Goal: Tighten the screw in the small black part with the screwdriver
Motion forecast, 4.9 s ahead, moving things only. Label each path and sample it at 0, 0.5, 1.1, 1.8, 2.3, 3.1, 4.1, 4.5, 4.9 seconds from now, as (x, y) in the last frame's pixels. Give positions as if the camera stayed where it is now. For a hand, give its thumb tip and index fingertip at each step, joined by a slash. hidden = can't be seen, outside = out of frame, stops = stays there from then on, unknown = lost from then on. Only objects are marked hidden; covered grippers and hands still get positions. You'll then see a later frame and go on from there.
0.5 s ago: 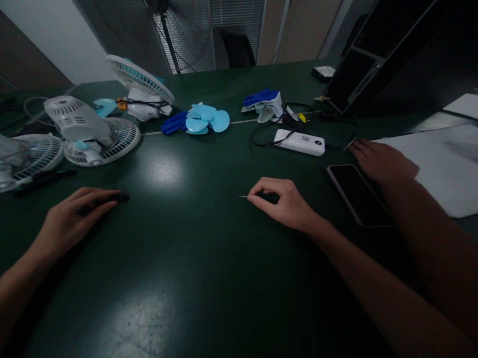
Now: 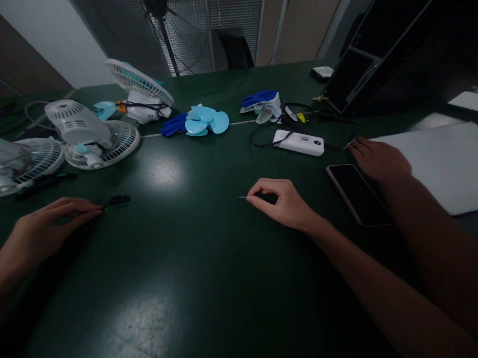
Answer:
small screwdriver: (258, 197) (258, 196) (258, 197) (258, 197) (258, 198) (257, 198) (254, 208) (253, 213) (248, 208)
small black plastic part: (119, 200) (119, 200) (119, 200) (120, 199) (119, 200) (120, 199) (226, 218) stops
tiny green circuit board: (104, 209) (99, 197) (108, 198) (115, 198) (116, 197) hidden (228, 216) stops
left hand: (101, 215)/(97, 211) (97, 203)/(92, 197) (110, 203)/(107, 191) (116, 205)/(116, 197) (115, 205)/(116, 197) (115, 206)/(119, 198) (230, 223)/(236, 216) stops
right hand: (250, 199)/(248, 200) (250, 199)/(249, 199) (250, 199)/(249, 200) (250, 199)/(249, 200) (249, 200)/(249, 201) (249, 201)/(248, 202) (247, 210)/(247, 210) (246, 215)/(246, 215) (240, 210)/(238, 211)

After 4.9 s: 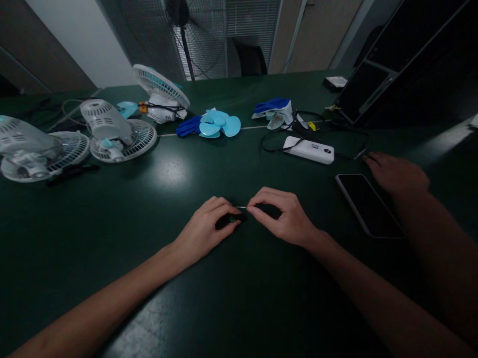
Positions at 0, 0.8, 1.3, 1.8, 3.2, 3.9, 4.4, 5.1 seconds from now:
small black plastic part: (235, 217) (234, 218) (164, 208) (145, 199) stops
tiny green circuit board: (235, 217) hidden hidden hidden hidden (145, 196) (145, 196) (142, 199)
left hand: (238, 223)/(243, 217) (237, 223)/(242, 218) (158, 214)/(167, 204) (139, 208)/(145, 190) (142, 204)/(142, 193) (142, 201)/(144, 194) (145, 200)/(144, 196) (142, 203)/(140, 197)

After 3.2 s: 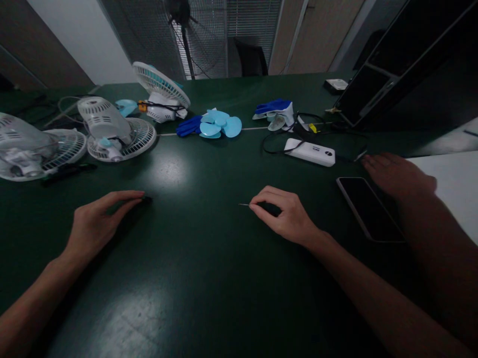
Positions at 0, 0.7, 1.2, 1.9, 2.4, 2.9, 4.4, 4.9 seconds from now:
small screwdriver: (260, 207) (260, 207) (259, 208) (259, 208) (257, 209) (258, 217) (256, 208) (256, 209)
small black plastic part: (143, 201) (142, 200) (141, 200) (142, 202) (169, 208) (228, 217) (178, 213) (119, 195)
tiny green circuit board: hidden (144, 197) (144, 197) (140, 200) (181, 207) (230, 215) hidden hidden
left hand: (140, 206)/(141, 194) (141, 202)/(143, 195) (143, 201)/(142, 197) (140, 204)/(139, 198) (168, 218)/(172, 208) (233, 222)/(238, 215) (173, 226)/(182, 213) (111, 204)/(115, 191)
right hand: (254, 208)/(250, 207) (253, 209)/(249, 207) (253, 209)/(249, 207) (253, 210)/(249, 208) (252, 211)/(247, 209) (251, 218)/(249, 217) (250, 210)/(247, 208) (250, 210)/(247, 209)

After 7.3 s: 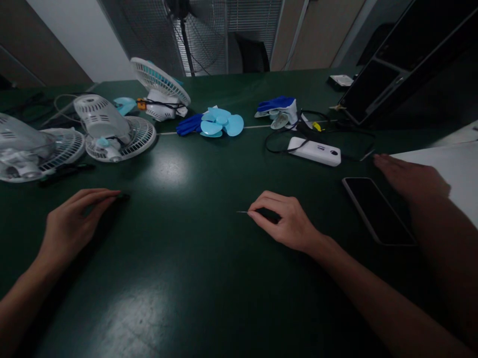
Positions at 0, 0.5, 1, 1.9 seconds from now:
small black plastic part: (119, 198) (118, 197) (122, 198) (229, 221)
tiny green circuit board: (120, 195) (118, 195) (152, 203) (232, 221)
left hand: (115, 203)/(119, 194) (116, 196)/(116, 192) (120, 206)/(122, 196) (233, 228)/(240, 222)

